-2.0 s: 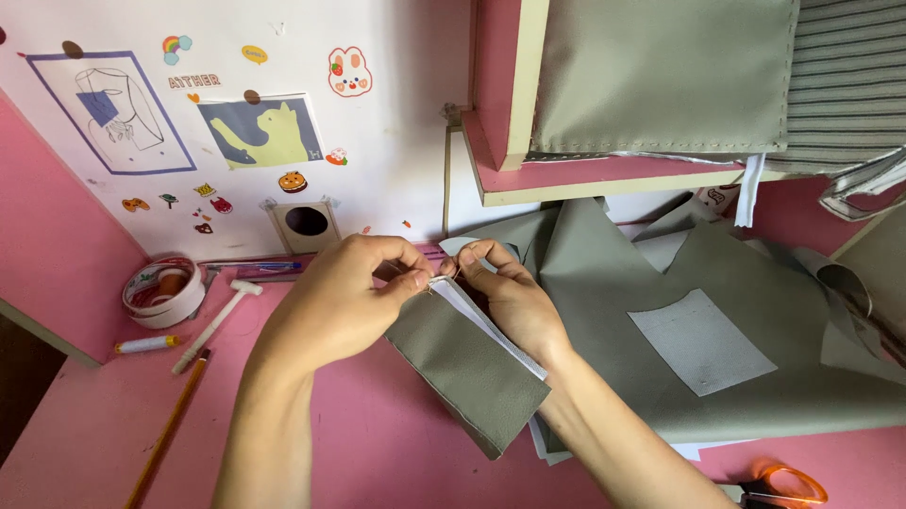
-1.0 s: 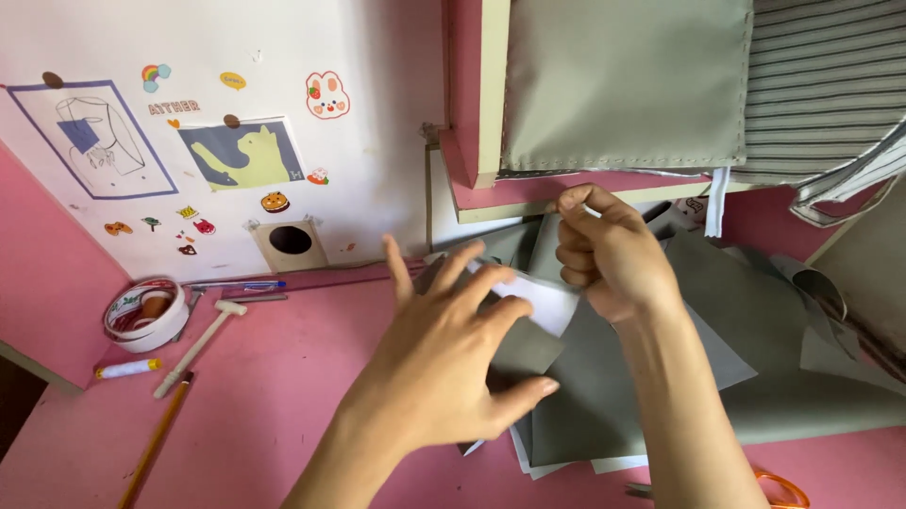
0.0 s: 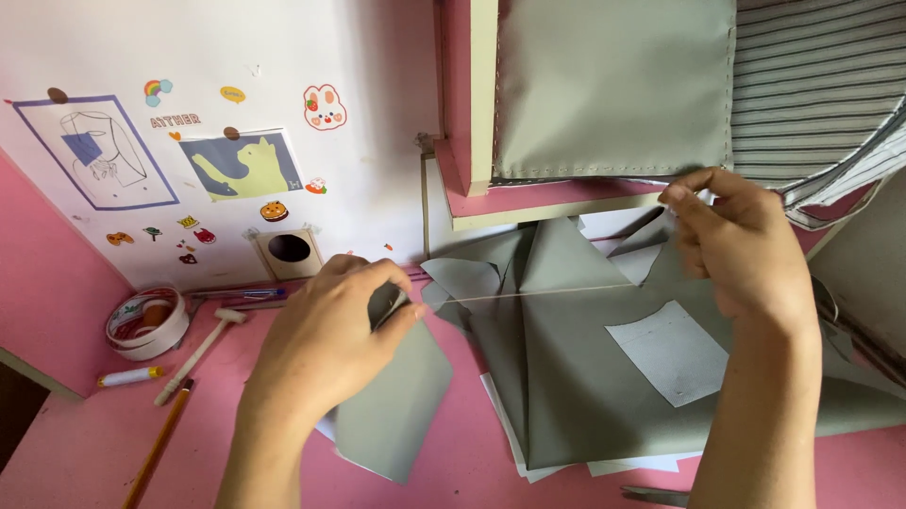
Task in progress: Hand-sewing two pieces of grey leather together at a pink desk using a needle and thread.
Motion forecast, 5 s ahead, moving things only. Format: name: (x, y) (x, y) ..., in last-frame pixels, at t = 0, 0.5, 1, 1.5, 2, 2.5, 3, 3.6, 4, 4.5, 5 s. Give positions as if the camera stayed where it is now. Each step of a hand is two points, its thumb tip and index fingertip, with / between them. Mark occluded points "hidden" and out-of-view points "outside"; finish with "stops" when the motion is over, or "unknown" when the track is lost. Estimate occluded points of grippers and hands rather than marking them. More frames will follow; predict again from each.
folded grey leather pouch piece: (389, 389) (382, 377) (398, 296) (396, 273) (452, 328) (440, 305) (422, 268) (400, 266) (411, 278) (424, 315) (407, 309)
sewing needle with thread: (665, 192) (794, 168) (765, 156) (472, 256) (457, 252) (471, 253) (497, 229) (456, 287) (483, 280) (475, 289) (437, 280)
left hand: (412, 309)/(410, 305) (397, 318)/(414, 305) (418, 305)/(423, 275) (423, 282)/(431, 229) (458, 288)/(464, 264) (446, 288)/(459, 253) (427, 252)/(430, 204) (434, 253)/(462, 222) (440, 259)/(489, 280) (446, 327)/(443, 203) (434, 277)/(379, 166)
right hand: (675, 191)/(673, 205) (807, 173)/(800, 188) (768, 149)/(784, 163) (468, 259)/(467, 310) (457, 252)/(506, 307) (475, 254)/(542, 301) (500, 224)/(537, 276) (459, 290)/(461, 300) (489, 295)/(475, 295) (487, 282)/(466, 290) (449, 277)/(443, 290)

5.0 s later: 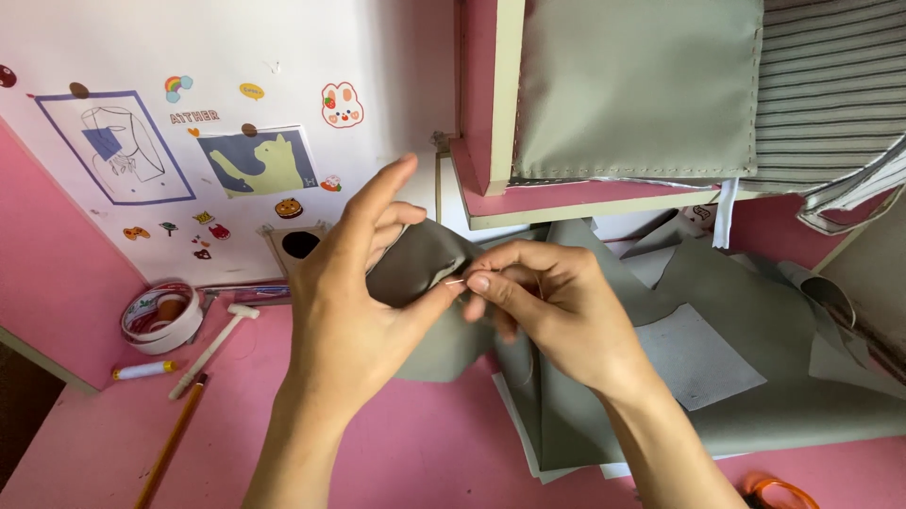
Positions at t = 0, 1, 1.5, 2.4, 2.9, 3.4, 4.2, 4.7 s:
folded grey leather pouch piece: (432, 308) (424, 275) (431, 344) (428, 353) (432, 327) (438, 325) (436, 296) (437, 280)
left hand: (458, 277)/(408, 165) (449, 261)/(468, 251) (467, 308)/(372, 142) (467, 311)/(382, 146) (456, 300)/(424, 193) (464, 289)/(416, 182) (449, 282)/(419, 183) (454, 284)/(426, 189)
right hand: (473, 277)/(466, 290) (492, 285)/(488, 295) (473, 294)/(474, 305) (462, 286)/(460, 307) (465, 281)/(446, 294) (476, 275)/(472, 293) (474, 271)/(469, 287) (477, 267)/(465, 283)

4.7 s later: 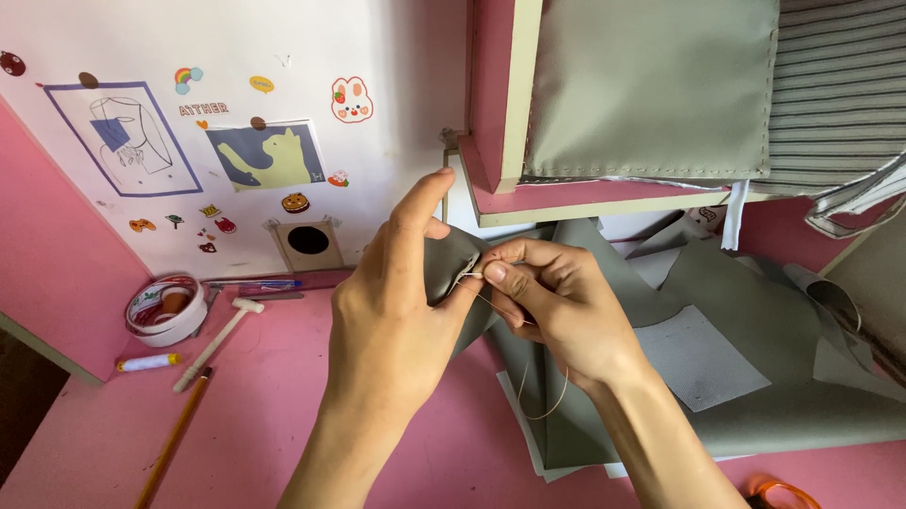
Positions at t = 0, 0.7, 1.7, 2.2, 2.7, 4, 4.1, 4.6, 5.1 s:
folded grey leather pouch piece: (450, 276) (468, 264) (437, 244) (444, 274) (448, 256) (496, 371) (497, 395) (481, 404) (479, 396)
sewing needle with thread: (476, 274) (492, 272) (559, 278) (580, 232) (512, 262) (690, 383) (686, 396) (728, 435) (598, 449)
left hand: (467, 280)/(443, 184) (473, 260)/(467, 223) (450, 242)/(408, 194) (444, 270)/(425, 184) (461, 266)/(432, 188) (498, 419)/(508, 373) (498, 437)/(510, 406) (496, 433)/(506, 422) (483, 431)/(484, 450)
right hand: (490, 263)/(477, 279) (509, 270)/(498, 283) (567, 287)/(610, 366) (585, 229)/(571, 314) (512, 262)/(537, 328) (691, 380)/(678, 447) (698, 402)/(678, 452) (727, 453)/(700, 435) (610, 471)/(570, 465)

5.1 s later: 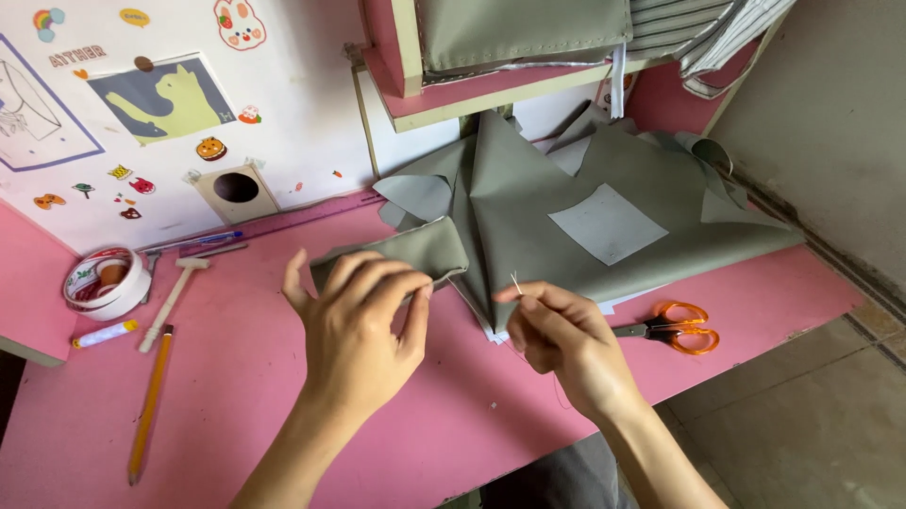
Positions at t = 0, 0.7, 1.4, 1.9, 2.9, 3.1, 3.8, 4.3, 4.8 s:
sewing needle with thread: (517, 286) (462, 276) (463, 300) (467, 306) (547, 266) (536, 263) (453, 297) (448, 296) (470, 297)
left hand: (419, 284)/(422, 297) (434, 276)/(431, 282) (459, 305)/(458, 295) (460, 300)/(456, 292) (453, 315)/(445, 323) (457, 304)/(452, 287) (428, 286)/(433, 290) (428, 286)/(430, 289) (448, 313)/(459, 306)
right hand: (528, 299)/(498, 303) (471, 288)/(447, 294) (476, 314)/(449, 323) (468, 324)/(447, 312) (535, 288)/(515, 275) (530, 284)/(507, 276) (463, 312)/(440, 318) (460, 310)/(430, 304) (480, 309)/(462, 327)

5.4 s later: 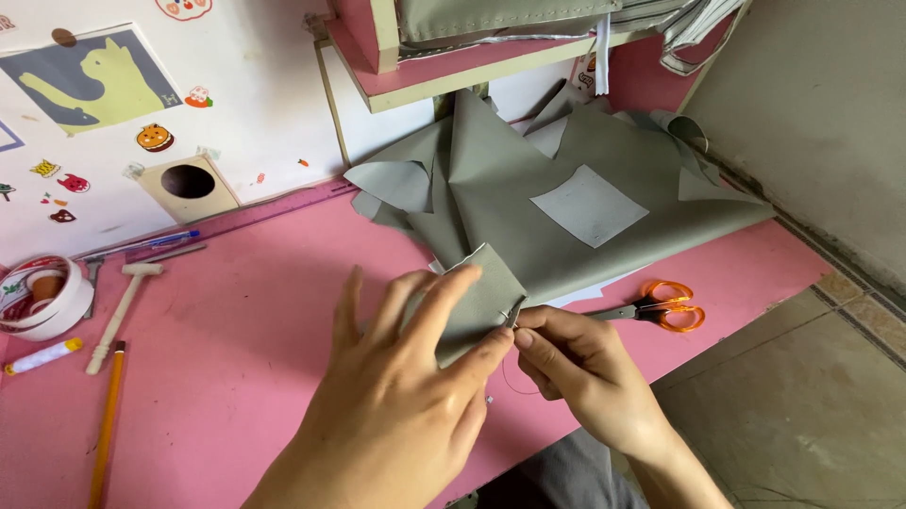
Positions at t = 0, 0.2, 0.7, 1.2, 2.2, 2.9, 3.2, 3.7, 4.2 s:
folded grey leather pouch piece: (467, 308) (469, 314) (483, 329) (482, 321) (486, 331) (475, 378) (440, 349) (473, 343) (486, 333)
sewing needle with thread: (508, 320) (521, 314) (524, 312) (532, 297) (507, 299) (805, 79) outside (750, 155) (541, 319)
left hand: (479, 382)/(503, 336) (504, 362)/(525, 335) (475, 334)/(497, 302) (473, 345)/(499, 313) (447, 335)/(506, 316) (407, 318)/(477, 305) (410, 291)/(450, 303) (448, 314)/(479, 330) (496, 337)/(489, 353)
right hand: (520, 333)/(500, 349) (528, 333)/(515, 334) (536, 328)/(537, 342) (549, 289)/(550, 289) (513, 306)/(510, 307) (791, 90)/(788, 119) outside (769, 155)/(786, 131) (577, 315)/(547, 311)

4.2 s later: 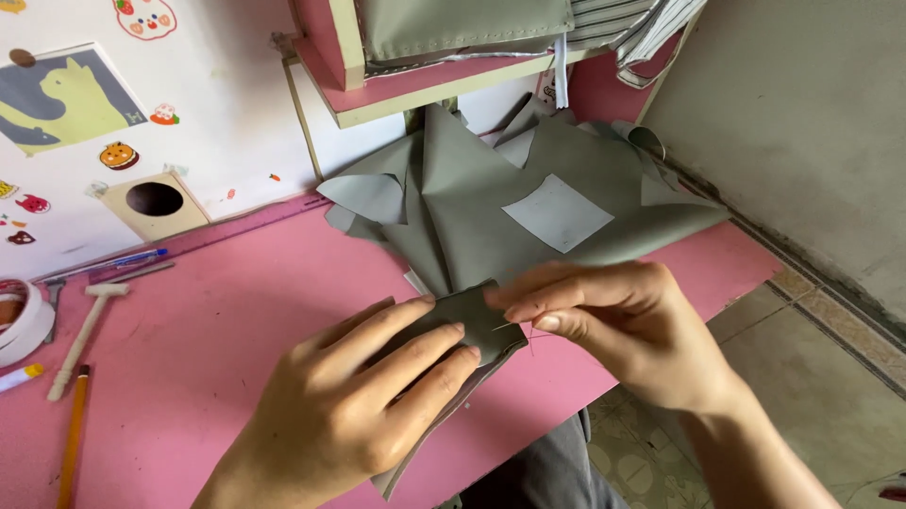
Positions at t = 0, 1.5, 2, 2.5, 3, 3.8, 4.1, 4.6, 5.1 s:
folded grey leather pouch piece: (453, 339) (448, 338) (458, 349) (450, 362) (450, 350) (532, 452) (587, 453) (534, 428) (443, 393)
sewing needle with thread: (507, 324) (495, 349) (487, 355) (502, 384) (488, 375) hidden hidden hidden hidden
left hand: (463, 342)/(457, 358) (457, 337)/(454, 354) (450, 329)/(460, 350) (450, 369)/(454, 391) (452, 355)/(453, 374) (561, 276)/(578, 305) (527, 319)/(565, 344) (562, 268)/(519, 300) (360, 348)/(347, 260)
right hand: (540, 319)/(512, 316) (522, 333)/(502, 345) (514, 338)/(485, 347) (509, 379)/(504, 380) (496, 359)/(489, 376) (587, 314)/(565, 310) (597, 349)/(627, 349) (570, 301)/(589, 339) (434, 349)/(425, 336)

